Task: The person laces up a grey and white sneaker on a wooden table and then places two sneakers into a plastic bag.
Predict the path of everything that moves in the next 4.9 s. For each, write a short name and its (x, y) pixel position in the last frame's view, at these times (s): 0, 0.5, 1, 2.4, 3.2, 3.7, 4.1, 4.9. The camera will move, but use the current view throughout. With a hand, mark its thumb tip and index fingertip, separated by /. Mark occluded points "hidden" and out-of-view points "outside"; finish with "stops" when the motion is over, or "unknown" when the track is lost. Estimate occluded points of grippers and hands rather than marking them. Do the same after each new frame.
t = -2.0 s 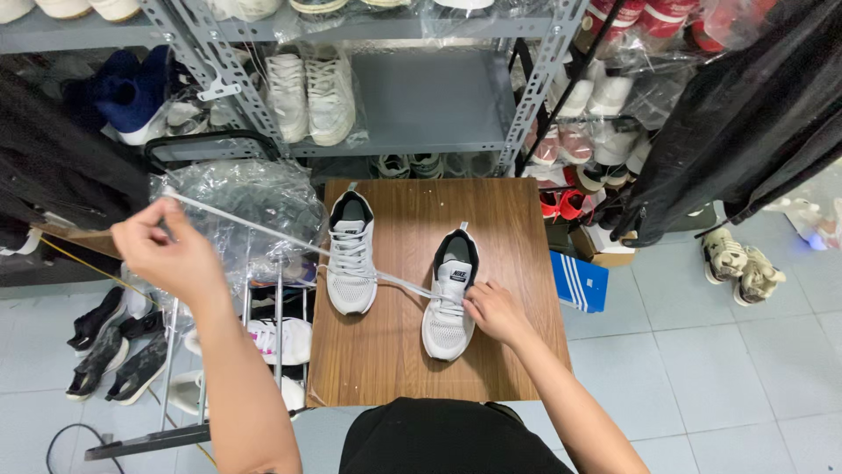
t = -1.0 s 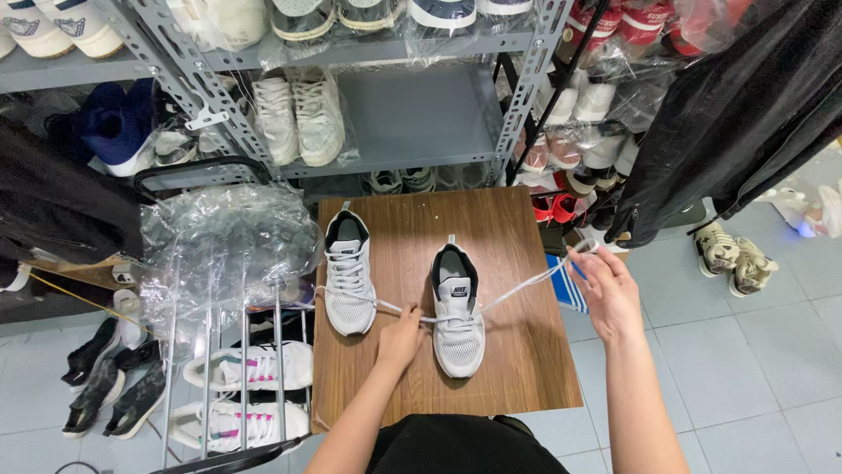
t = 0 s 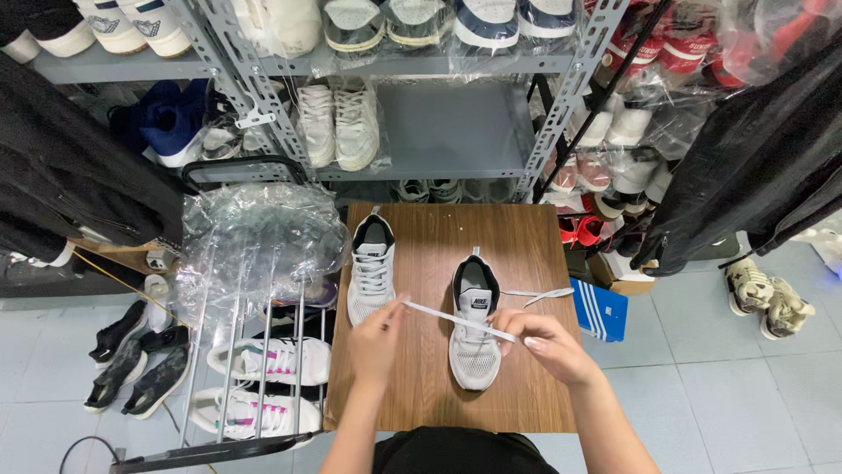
white shoelace: (460, 320) (501, 328) (448, 330) (449, 320) (596, 309) (510, 326) (485, 328) (492, 323)
left hand: (399, 309)/(401, 296) (451, 337)/(447, 324) (446, 326)/(444, 323) (455, 330)/(444, 320) (454, 333)/(441, 315) (473, 361)/(463, 317) (473, 364)/(462, 321) (471, 365)/(459, 315)
right hand: (532, 345)/(510, 354) (431, 370)/(416, 364) (468, 341)/(472, 334) (463, 330)/(462, 324) (802, 310)/(784, 308) (520, 322)/(521, 312) (480, 331)/(486, 321) (499, 324)/(502, 319)

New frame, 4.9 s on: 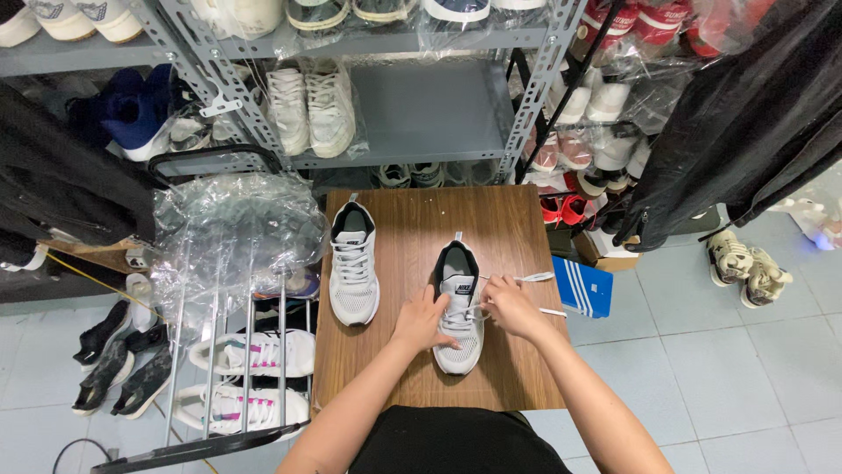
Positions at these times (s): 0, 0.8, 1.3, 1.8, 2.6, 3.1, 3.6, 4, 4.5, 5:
white shoelace: (476, 308) (483, 312) (483, 312) (489, 303) (424, 294) (419, 296) (490, 316) (486, 306) (456, 322) (448, 321)
left hand: (456, 350)/(443, 301) (458, 286)/(458, 264) (455, 275)/(451, 270) (477, 307)/(481, 281) (336, 264)/(347, 261) (277, 270)/(252, 277) (469, 315)/(482, 307) (461, 294)/(469, 307) (415, 324)/(421, 327) (399, 329)/(399, 339)
right hand: (483, 309)/(486, 303) (445, 361)/(478, 322) (444, 355)/(480, 318) (445, 355)/(479, 316) (451, 350)/(484, 317) (502, 329)/(507, 340) (554, 312)/(557, 335) (533, 327)/(546, 322) (514, 319)/(508, 308) (498, 318)/(496, 313)

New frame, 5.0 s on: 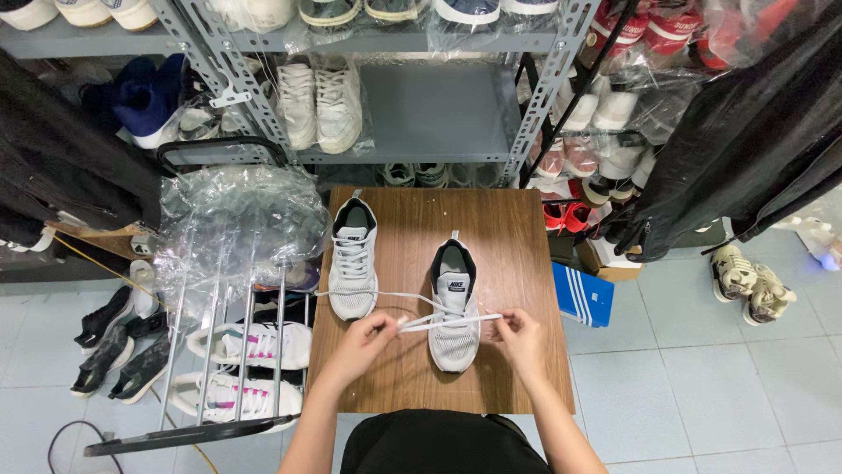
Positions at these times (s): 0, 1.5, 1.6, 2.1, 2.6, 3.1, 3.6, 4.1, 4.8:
white shoelace: (447, 321) (422, 323) (422, 323) (454, 312) (395, 290) (386, 290) (502, 305) (450, 307) (414, 305)
left hand: (398, 326)/(398, 336) (467, 311)/(467, 310) (468, 311)/(469, 311) (448, 303)/(448, 303) (269, 265)/(267, 271) (243, 277)/(243, 278) (408, 317)/(406, 292) (402, 296)/(402, 284) (322, 284)/(327, 258)
right hand: (498, 320)/(496, 315) (479, 307)/(485, 297) (479, 305)/(486, 294) (480, 311)/(475, 303) (478, 309)/(474, 304) (456, 306)/(465, 303) (610, 290)/(596, 300) (541, 355)/(549, 312) (447, 322)/(456, 320)

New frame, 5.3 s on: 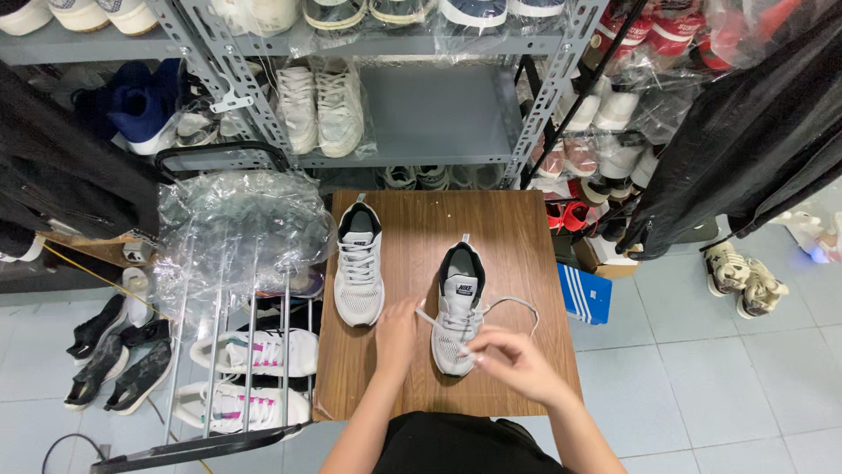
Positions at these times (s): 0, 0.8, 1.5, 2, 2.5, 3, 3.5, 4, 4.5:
white shoelace: (450, 327) (442, 334) (442, 334) (441, 335) (441, 334) (442, 335) (456, 328) (460, 319) (515, 294)
left hand: (414, 312)/(417, 296) (436, 307)/(437, 304) (432, 307)/(435, 303) (436, 308)/(439, 307) (432, 308)/(438, 306) (438, 309)/(438, 305) (453, 313)/(453, 296) (443, 319)/(439, 299) (437, 318)/(434, 303)
right hand: (475, 361)/(467, 357) (437, 373)/(439, 364) (449, 314)/(447, 303) (449, 315)/(448, 307) (450, 316)/(447, 308) (450, 316)/(448, 310) (465, 310)/(465, 306) (474, 303)/(475, 300) (673, 277)/(663, 278)

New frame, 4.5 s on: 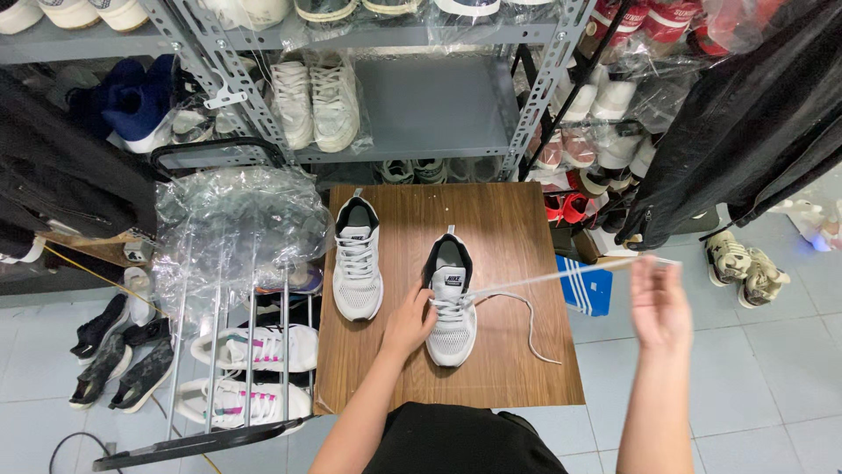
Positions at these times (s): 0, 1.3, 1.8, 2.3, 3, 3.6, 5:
white shoelace: (513, 286) (492, 313) (496, 297) (506, 300) (478, 308) (456, 323) (464, 308)
left hand: (435, 311)/(432, 296) (378, 282)/(388, 279) (331, 296)/(301, 285) (489, 312)/(485, 307) (455, 309)/(458, 315) (431, 344)/(434, 351) (467, 297)/(465, 297)
right hand: (671, 266)/(660, 267) (708, 358)/(699, 363) (679, 291)/(682, 288) (637, 284)/(638, 272) (548, 311)/(552, 305) (491, 301)/(489, 298) (478, 294)/(476, 279)

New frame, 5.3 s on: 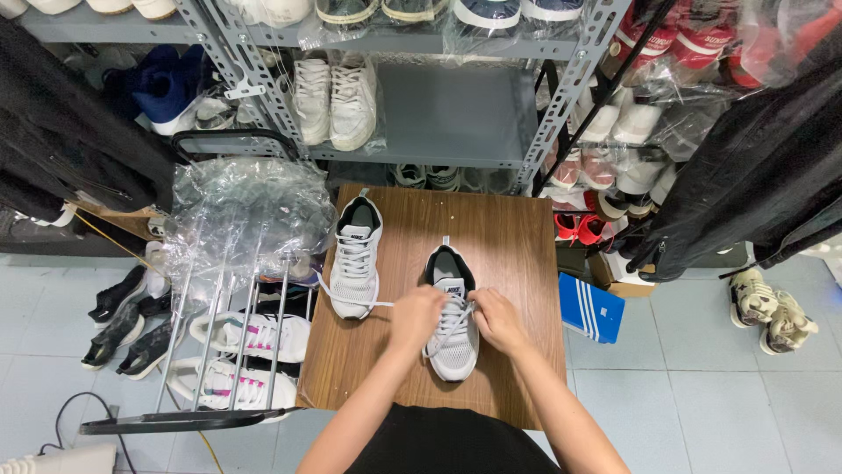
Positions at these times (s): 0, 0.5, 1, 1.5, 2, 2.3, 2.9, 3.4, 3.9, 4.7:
white shoelace: (450, 313) (388, 295) (457, 294) (437, 315) (405, 305) (412, 304) (423, 330) (419, 332) (431, 333) (431, 330)
left hand: (443, 300)/(444, 300) (279, 276)/(275, 276) (405, 308)/(397, 283) (382, 305)/(385, 295) (323, 282)/(322, 266) (348, 289)/(351, 273) (421, 309)/(421, 303) (421, 306)/(417, 302) (427, 312)/(422, 305) (429, 315)/(423, 298)
right hand: (477, 312)/(471, 298) (465, 316)/(470, 302) (515, 282)/(505, 284) (532, 352)/(522, 350) (442, 323)/(442, 311) (454, 322)/(462, 328) (408, 394)/(409, 373) (404, 400)/(405, 379) (447, 333)/(445, 323) (441, 312)/(440, 309)

